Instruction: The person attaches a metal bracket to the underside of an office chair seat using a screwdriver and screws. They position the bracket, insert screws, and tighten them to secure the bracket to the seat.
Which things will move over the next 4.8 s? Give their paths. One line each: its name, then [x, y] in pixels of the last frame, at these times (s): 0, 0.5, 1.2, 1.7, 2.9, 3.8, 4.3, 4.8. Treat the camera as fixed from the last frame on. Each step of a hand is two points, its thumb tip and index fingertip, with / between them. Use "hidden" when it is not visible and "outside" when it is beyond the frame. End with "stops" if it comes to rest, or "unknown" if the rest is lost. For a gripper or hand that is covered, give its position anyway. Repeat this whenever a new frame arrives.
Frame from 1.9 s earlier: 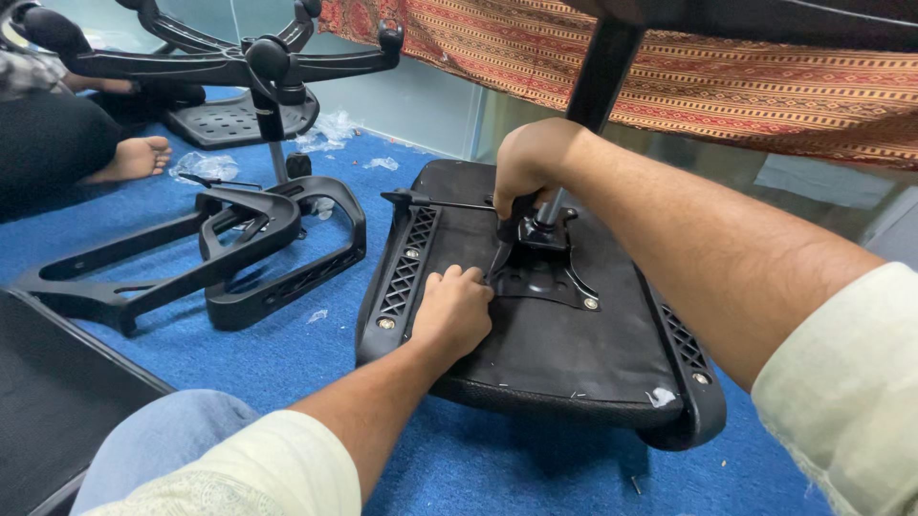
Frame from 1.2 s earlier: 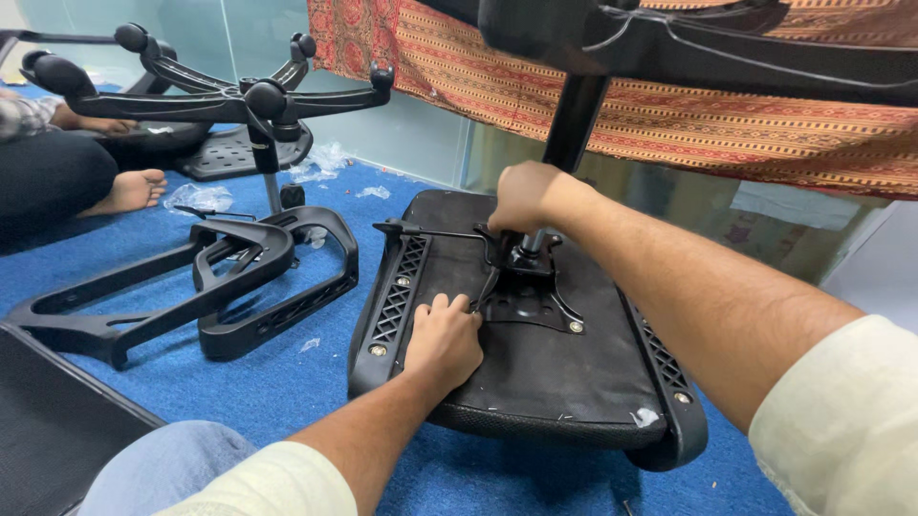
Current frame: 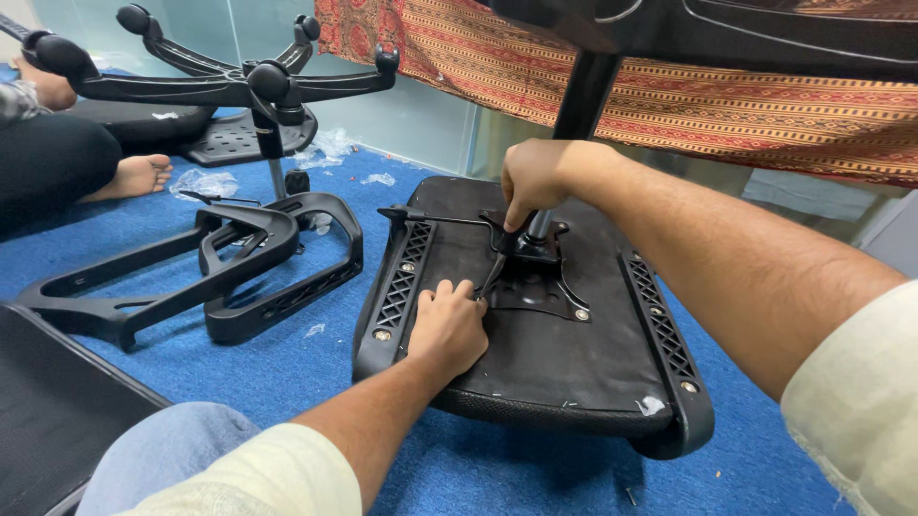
right hand: [513, 232]/[520, 211] [513, 232]/[547, 217] [521, 231]/[525, 202] [500, 213]/[527, 208] [533, 233]/[508, 209] [529, 224]/[509, 201] [525, 228]/[505, 208] [498, 225]/[502, 204]

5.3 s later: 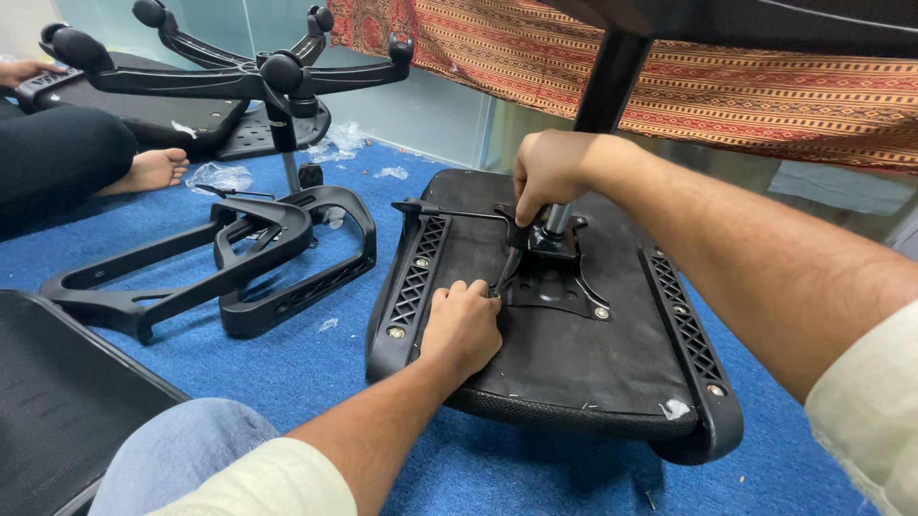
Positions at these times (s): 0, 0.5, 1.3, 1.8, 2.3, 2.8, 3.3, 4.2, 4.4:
right hand: [523, 224]/[531, 209] [533, 232]/[528, 208] [539, 227]/[535, 199] [530, 222]/[534, 178] [517, 211]/[548, 217] [517, 227]/[539, 213] [524, 233]/[523, 215] [552, 229]/[546, 200] [536, 224]/[535, 194]

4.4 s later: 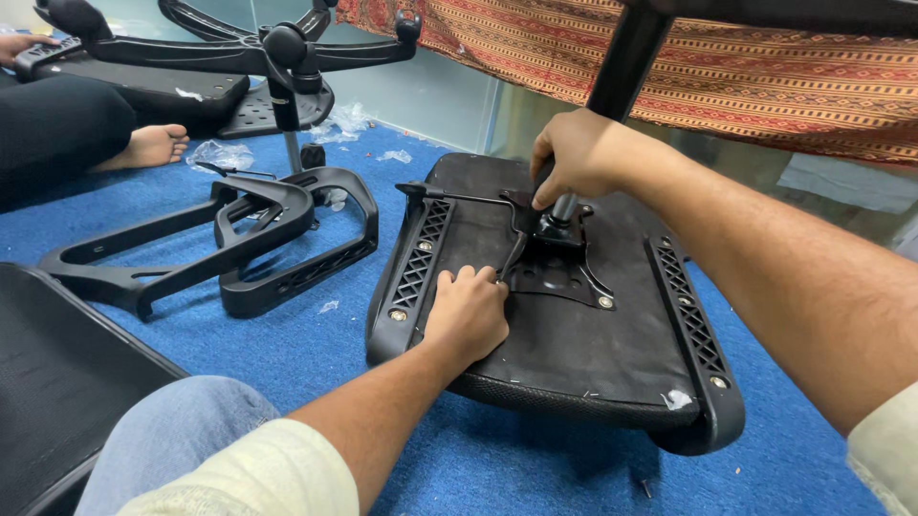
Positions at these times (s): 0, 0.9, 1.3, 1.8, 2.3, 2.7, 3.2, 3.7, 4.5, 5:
black-handled screwdriver: [531, 216] [586, 243] [672, 255] [688, 255] [684, 252] [682, 249] [677, 247] [657, 235] [650, 232] [648, 229]
left hand: [494, 307]/[497, 304] [497, 292]/[494, 295] [499, 307]/[504, 296] [598, 326]/[599, 302] stops
right hand: [544, 209]/[543, 177] [616, 227]/[627, 219] [693, 241]/[708, 225] [715, 258]/[710, 232] [718, 258]/[706, 235] [725, 255]/[713, 236] [710, 247]/[693, 217] [677, 236]/[651, 181] [644, 215]/[653, 169] [646, 183]/[675, 187]

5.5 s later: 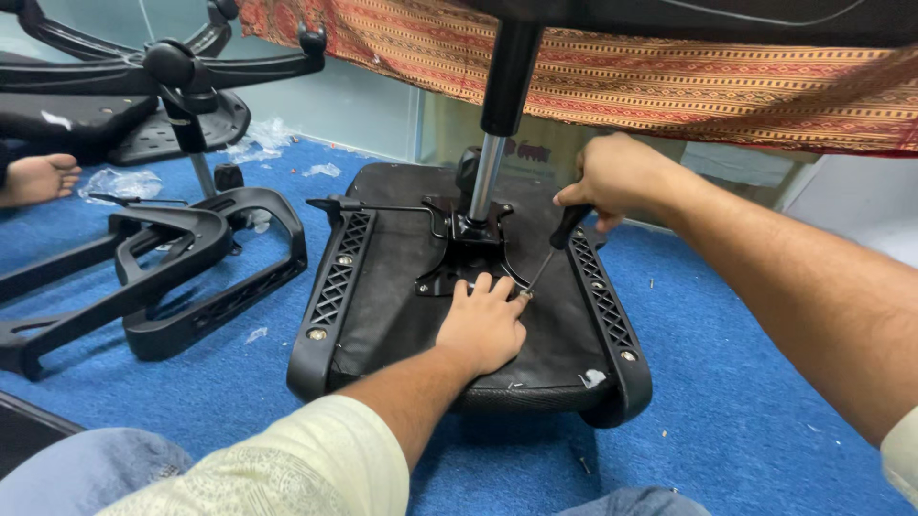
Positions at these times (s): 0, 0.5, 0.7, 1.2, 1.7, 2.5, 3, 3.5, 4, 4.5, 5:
right hand: [558, 204]/[598, 208] [573, 214]/[585, 198] [567, 204]/[584, 199] [562, 212]/[590, 212] [574, 222]/[579, 196] [585, 212]/[598, 196] [562, 217]/[587, 208] [568, 201]/[618, 208] [555, 194]/[587, 201] [561, 205]/[572, 189] [576, 205]/[599, 193]

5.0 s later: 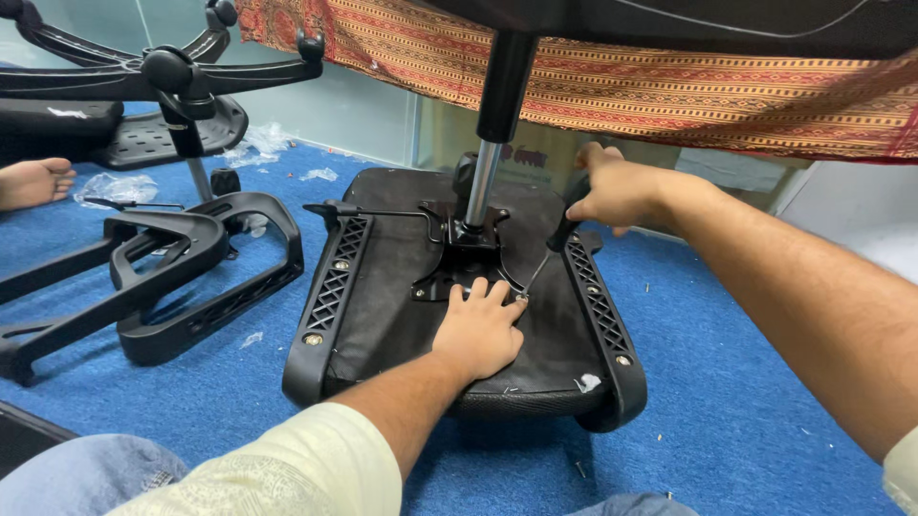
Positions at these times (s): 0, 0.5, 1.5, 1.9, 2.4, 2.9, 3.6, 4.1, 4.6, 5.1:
right hand: [567, 211]/[591, 199] [544, 202]/[578, 193] [563, 210]/[571, 174] [555, 204]/[581, 208] [562, 210]/[578, 193] [555, 214]/[570, 181] [554, 227]/[567, 187] [547, 208]/[592, 217] [566, 222]/[569, 196] [564, 218]/[617, 224]

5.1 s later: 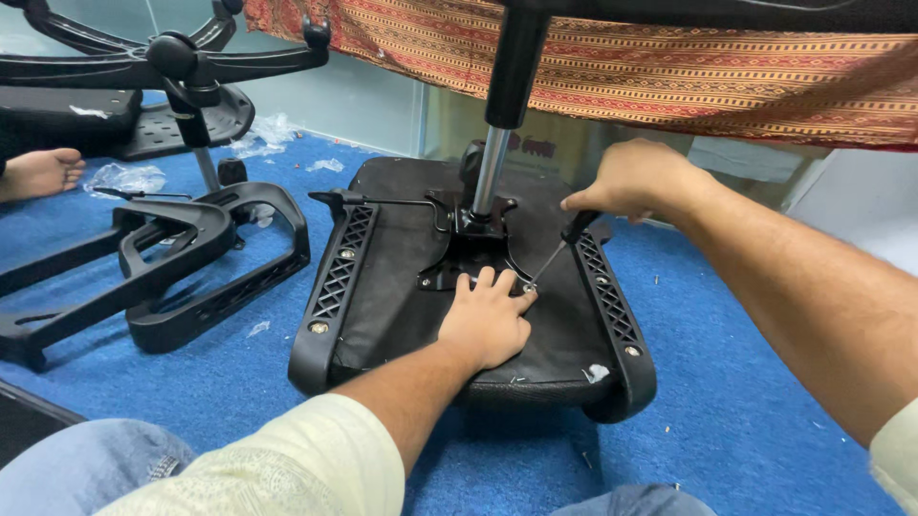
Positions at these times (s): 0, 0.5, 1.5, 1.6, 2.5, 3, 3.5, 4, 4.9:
black-handled screwdriver: [575, 226] [569, 224] [565, 219] [562, 219] [561, 219] [564, 220] [570, 220] [570, 220] [617, 247]
right hand: [576, 207]/[630, 214] [566, 200]/[594, 196] [559, 197]/[593, 194] [554, 192]/[595, 194] [560, 208]/[577, 190] [559, 204]/[586, 193] [577, 213]/[579, 190] [569, 211]/[586, 185] [630, 213]/[652, 229]

